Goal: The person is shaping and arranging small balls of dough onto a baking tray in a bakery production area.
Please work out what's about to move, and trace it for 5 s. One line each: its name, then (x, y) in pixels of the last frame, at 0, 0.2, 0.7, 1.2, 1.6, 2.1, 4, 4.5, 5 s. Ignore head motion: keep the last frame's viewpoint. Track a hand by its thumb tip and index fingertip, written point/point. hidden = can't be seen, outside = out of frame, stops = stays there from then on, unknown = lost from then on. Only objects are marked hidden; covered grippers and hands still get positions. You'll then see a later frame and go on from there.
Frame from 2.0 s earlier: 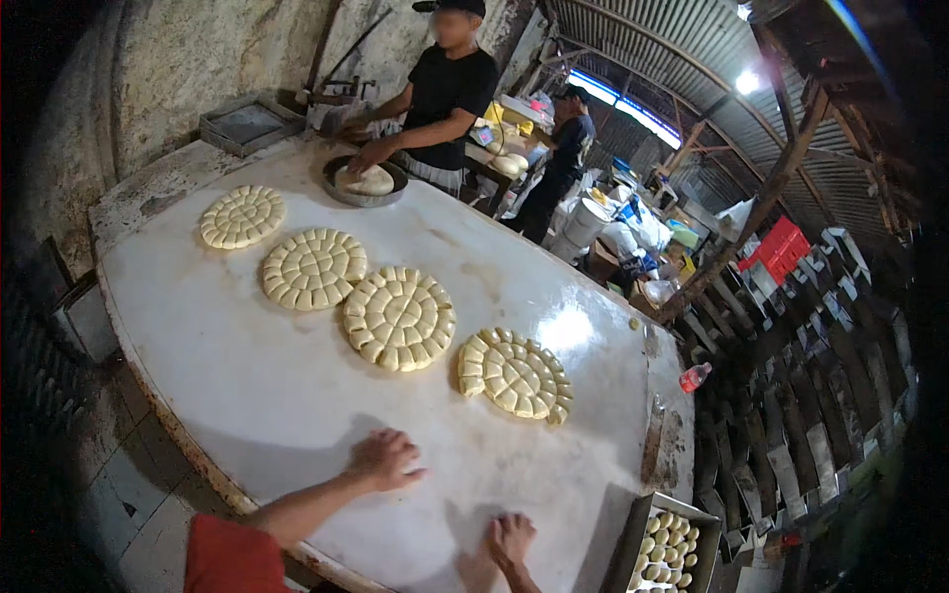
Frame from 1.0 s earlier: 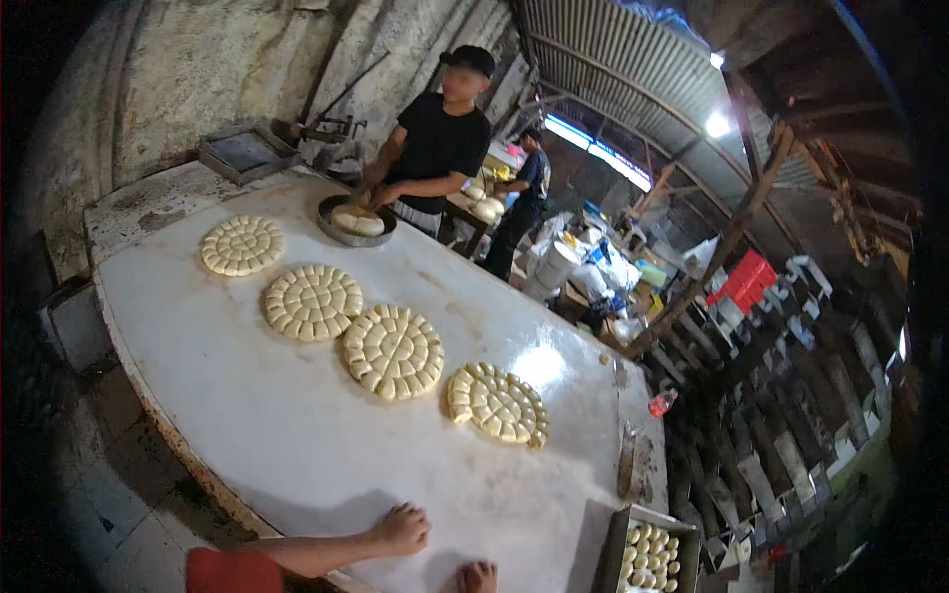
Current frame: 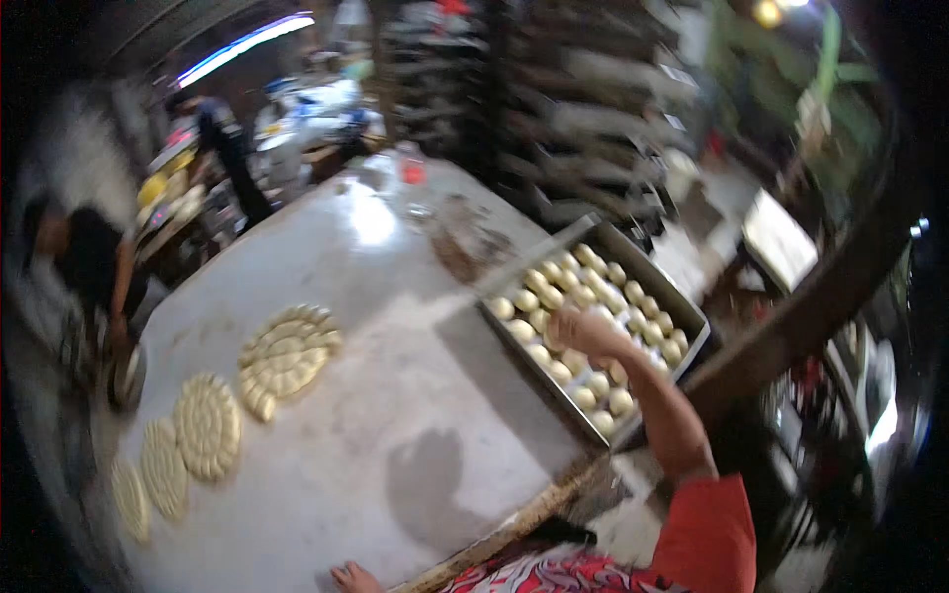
metal tray of dough balls: (593, 329) (593, 329) (593, 329) (593, 329) (593, 329) (620, 328) hidden hidden (621, 379)
small dough ball: (558, 329) (665, 246) (648, 276) (641, 272) (641, 272) (641, 272) hidden hidden hidden
small dough ball: hidden hidden (579, 312) (606, 283) (622, 267) (624, 266) hidden hidden hidden
left hand: (370, 567)/(357, 556) (424, 569)/(413, 569) (569, 335)/(562, 311) (644, 296)/(640, 283) (627, 300)/(624, 286) (371, 543)/(365, 540) outside outside outside
right hand: (570, 340)/(568, 330) (658, 244)/(663, 239) (653, 262)/(655, 250) (645, 435)/(647, 416) (638, 451)/(639, 439) (628, 426)/(652, 409) unknown

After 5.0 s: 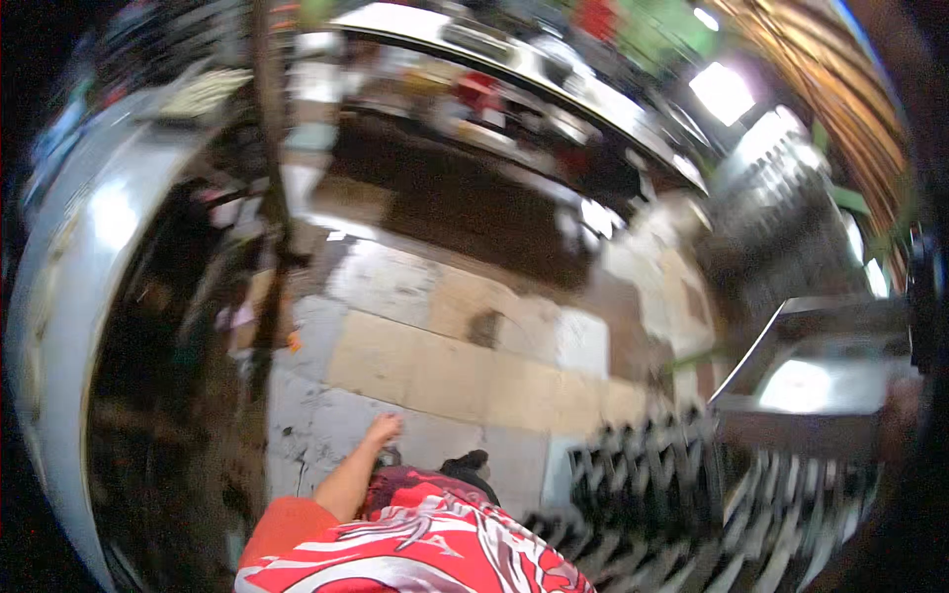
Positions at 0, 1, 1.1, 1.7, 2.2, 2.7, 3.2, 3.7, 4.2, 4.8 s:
metal tray of dough balls: (205, 95) (205, 95) (220, 87) (220, 95) (140, 147) stops
square metal tray with round stains: hidden (99, 299) (95, 317) (139, 146) (196, 110) (192, 116) (196, 109) stops
small dough ball: hidden hidden hidden hidden hidden hidden (92, 232) (104, 254) (158, 283) hidden
left hand: (412, 419)/(412, 426) (147, 385)/(153, 380) (152, 397)/(157, 392) (115, 221)/(119, 226) (138, 157)/(134, 169) (138, 153)/(142, 158) (96, 372)/(84, 383) (97, 370)/(88, 383) (116, 320)/(125, 333) (131, 323)/(127, 328)

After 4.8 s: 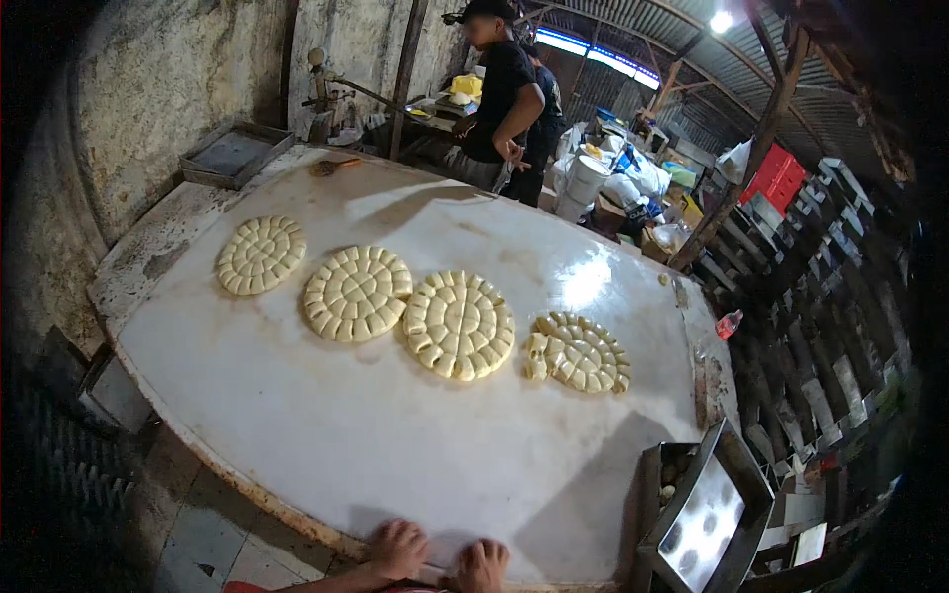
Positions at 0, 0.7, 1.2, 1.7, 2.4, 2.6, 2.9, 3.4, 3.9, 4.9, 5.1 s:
small dough ball: hidden hidden hidden (694, 556) (654, 558) (669, 559) stops
small dough ball: hidden hidden hidden (459, 578) (662, 546) stops
small dough ball: hidden hidden hidden hidden hidden hidden hidden (519, 358) (472, 569) hidden hidden
small dough ball: hidden hidden hidden hidden hidden hidden hidden hidden (447, 564) (382, 489) (371, 473)
left hand: (427, 550)/(421, 540) (420, 463)/(410, 451) (429, 448)/(424, 444) (469, 570)/(470, 559) (655, 547)/(663, 534) (633, 493)/(638, 475) (363, 498)/(353, 463) (353, 505)/(339, 474) (458, 562)/(447, 556) (448, 477)/(437, 471) (382, 477)/(374, 473)
right hand: (459, 557)/(467, 548) (538, 519)/(542, 516) (508, 517)/(517, 511) (681, 564)/(689, 551) (656, 561)/(664, 552) (683, 552)/(694, 549) (536, 449)/(542, 452) (503, 369)/(522, 365) (467, 562)/(468, 563) (461, 495)/(468, 491) (508, 527)/(514, 523)

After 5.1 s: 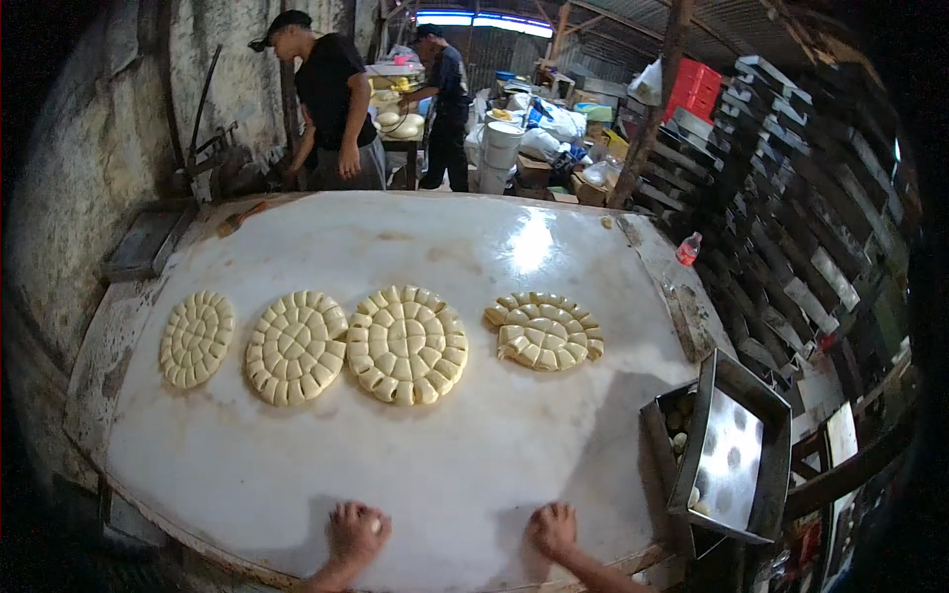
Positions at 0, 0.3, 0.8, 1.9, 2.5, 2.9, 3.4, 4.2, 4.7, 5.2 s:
small dough ball: hidden hidden (653, 541) (709, 482) stops
small dough ball: (374, 523) hidden hidden (699, 470) stops
small dough ball: hidden hidden hidden hidden (548, 485) (579, 538) hidden hidden (713, 469) (712, 455)
small dough ball: hidden hidden hidden hidden hidden (540, 592) hidden hidden hidden (694, 440)
left hand: (386, 523)/(377, 521) (431, 527)/(423, 526) (397, 570)/(387, 567) (369, 524)/(357, 501) (383, 516)/(365, 492) outside/(529, 587) (438, 503)/(428, 504) (423, 482)/(416, 481) (419, 544)/(406, 542) (693, 438)/(699, 424)
right hand: (530, 525)/(534, 519) (483, 529)/(489, 528) (652, 556)/(651, 537) (586, 391)/(589, 396) (555, 476)/(554, 475) (582, 528)/(574, 530) (487, 513)/(494, 504) (532, 504)/(535, 502) (703, 480)/(705, 463) (751, 478)/(766, 454)

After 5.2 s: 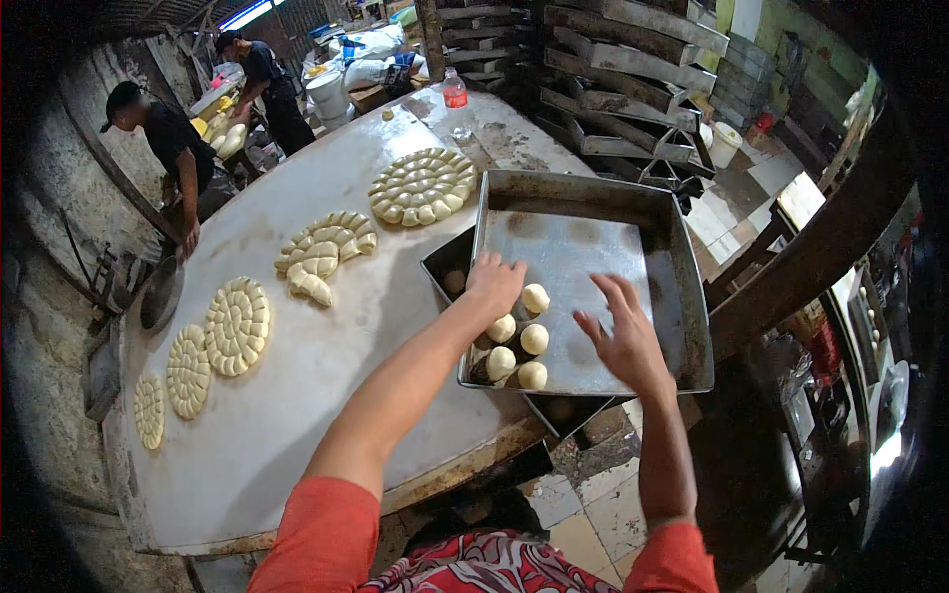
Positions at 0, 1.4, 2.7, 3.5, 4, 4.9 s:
small dough ball: hidden (388, 470) hidden (425, 468) (556, 269) (536, 266)
small dough ball: hidden (367, 481) (310, 467) (386, 396) (477, 309) (509, 271)
left hand: (507, 288)/(511, 267) (365, 472)/(360, 465) (312, 462)/(306, 463) (308, 452)/(304, 452) (490, 320)/(478, 281) (278, 476)/(260, 464)
right hand: (580, 319)/(598, 277) (373, 488)/(374, 475) (404, 451)/(408, 443) (417, 480)/(409, 468) (549, 272)/(556, 252) (353, 300)/(363, 295)

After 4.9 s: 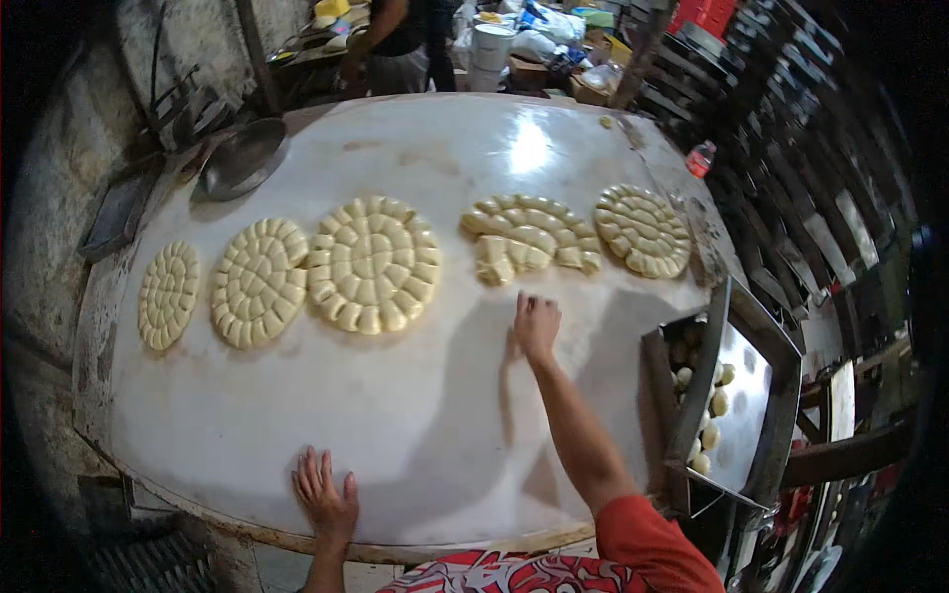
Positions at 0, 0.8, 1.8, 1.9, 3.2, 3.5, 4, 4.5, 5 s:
small dough ball: (495, 270) (444, 458) hidden hidden (659, 457) (715, 342) (729, 347) stops
small dough ball: hidden hidden (374, 460) (392, 452) hidden (604, 425) (719, 337) (719, 337) hidden
small dough piece: (590, 262) (590, 262) (590, 262) (590, 262) (590, 262) (590, 262) (590, 262) (590, 262) (577, 353)
left hand: (349, 478)/(325, 457) (373, 484)/(353, 468) (385, 470)/(373, 468) (405, 461)/(393, 456) (379, 500)/(370, 495) (621, 428)/(613, 412) (704, 321)/(716, 291) (353, 422)/(328, 400) (365, 398)/(339, 375)
right hand: (518, 302)/(527, 301) (447, 451)/(448, 440) (532, 464)/(534, 457) (513, 450)/(514, 444) (657, 466)/(650, 447) (709, 340)/(710, 329) (769, 475)/(774, 447) (591, 273)/(592, 281) (596, 330)/(598, 337)

